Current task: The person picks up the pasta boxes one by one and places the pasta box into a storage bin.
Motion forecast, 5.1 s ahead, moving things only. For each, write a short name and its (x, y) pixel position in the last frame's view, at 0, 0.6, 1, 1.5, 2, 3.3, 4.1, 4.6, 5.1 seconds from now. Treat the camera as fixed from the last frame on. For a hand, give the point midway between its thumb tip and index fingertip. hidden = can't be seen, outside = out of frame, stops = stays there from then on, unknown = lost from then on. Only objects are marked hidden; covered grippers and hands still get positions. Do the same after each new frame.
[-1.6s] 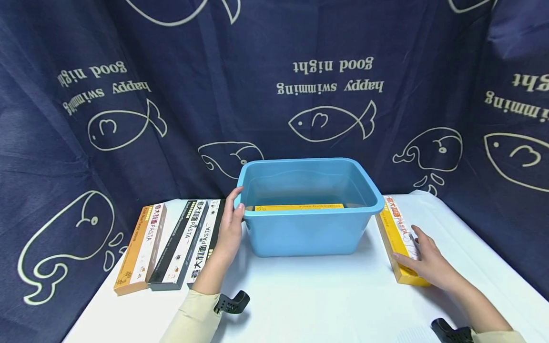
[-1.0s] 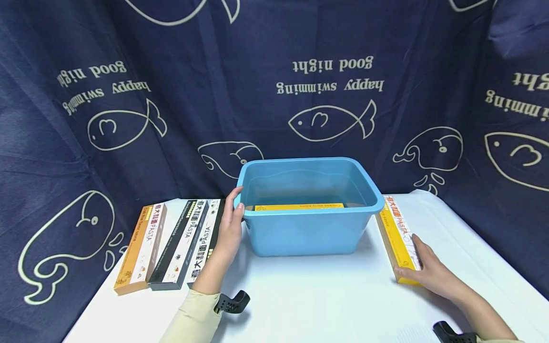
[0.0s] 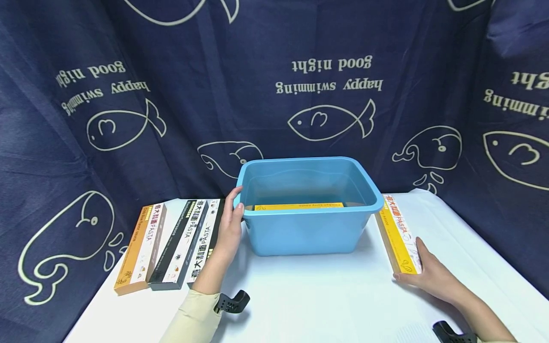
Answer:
yellow and white pasta box: (398, 235) (401, 231) (407, 228) (413, 225) (416, 223) (421, 220) (427, 207) (433, 187) (421, 172)
right hand: (408, 255) (417, 250) (424, 242) (432, 241) (438, 241) (456, 233) (467, 222) (486, 205) (483, 191)

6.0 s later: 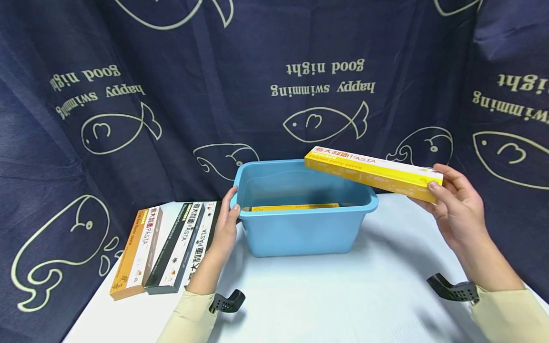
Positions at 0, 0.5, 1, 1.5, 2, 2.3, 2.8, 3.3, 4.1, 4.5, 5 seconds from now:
yellow and white pasta box: (373, 172) (352, 179) (337, 186) (322, 192) (313, 195) (308, 198) (306, 201) (304, 201) (300, 203) (302, 204) hidden
right hand: (431, 176) (410, 172) (391, 172) (372, 174) (358, 175) (352, 176) (348, 178) (345, 180) (343, 188) stops

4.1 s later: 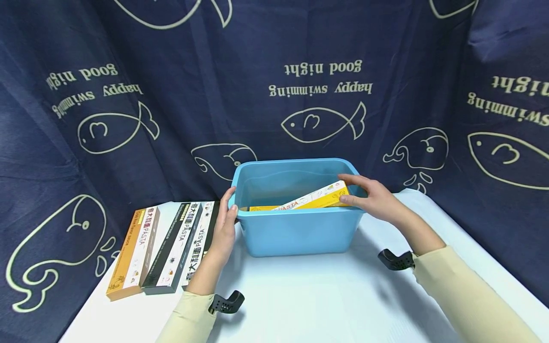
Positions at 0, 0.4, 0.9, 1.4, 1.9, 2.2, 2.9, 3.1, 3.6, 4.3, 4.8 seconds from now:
left hand: (235, 197) (235, 197) (235, 197) (235, 197) (235, 197) (235, 197) (233, 198) (227, 201) (213, 216) (204, 240) (204, 252)
right hand: (340, 188) (342, 192) (344, 188) (351, 187) (358, 190) (360, 191) stops

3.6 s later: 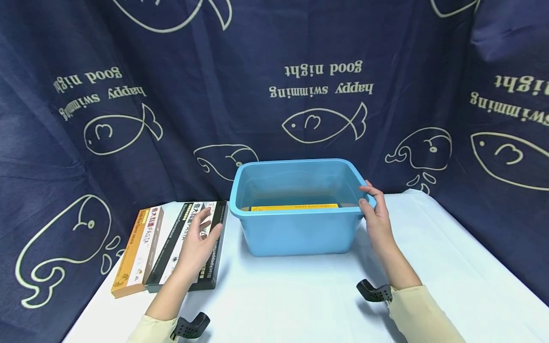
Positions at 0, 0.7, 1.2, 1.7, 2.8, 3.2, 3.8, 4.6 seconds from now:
left hand: (214, 216) (205, 239) (205, 251) (205, 260) (203, 267) (201, 263) (199, 256) (193, 249)

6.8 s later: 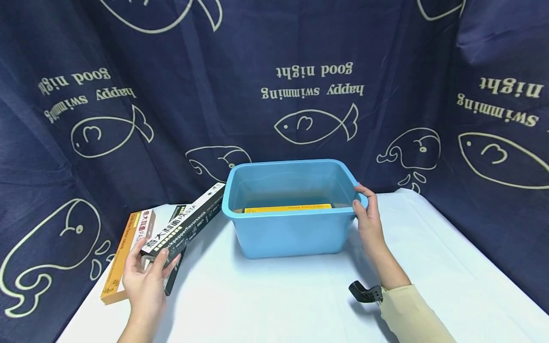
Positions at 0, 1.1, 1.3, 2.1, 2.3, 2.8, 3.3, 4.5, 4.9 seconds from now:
black and white pasta box: (186, 224) (185, 190) (191, 186) (220, 176) (227, 175) (241, 173) (254, 174) (275, 181) (280, 183)
left hand: (156, 244) (145, 214) (149, 208) (173, 191) (176, 187) (189, 180) (202, 174) (233, 164) (241, 164)

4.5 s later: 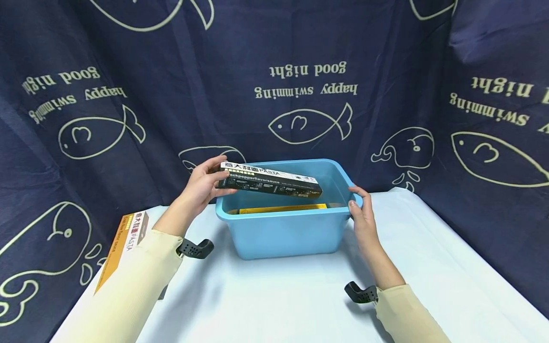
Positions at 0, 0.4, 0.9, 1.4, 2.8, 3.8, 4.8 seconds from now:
black and white pasta box: (269, 181) (274, 183) (276, 186) (279, 187) (284, 189) (284, 204) (284, 204)
left hand: (227, 165) (235, 165) (242, 165) (246, 164) (248, 174) stops

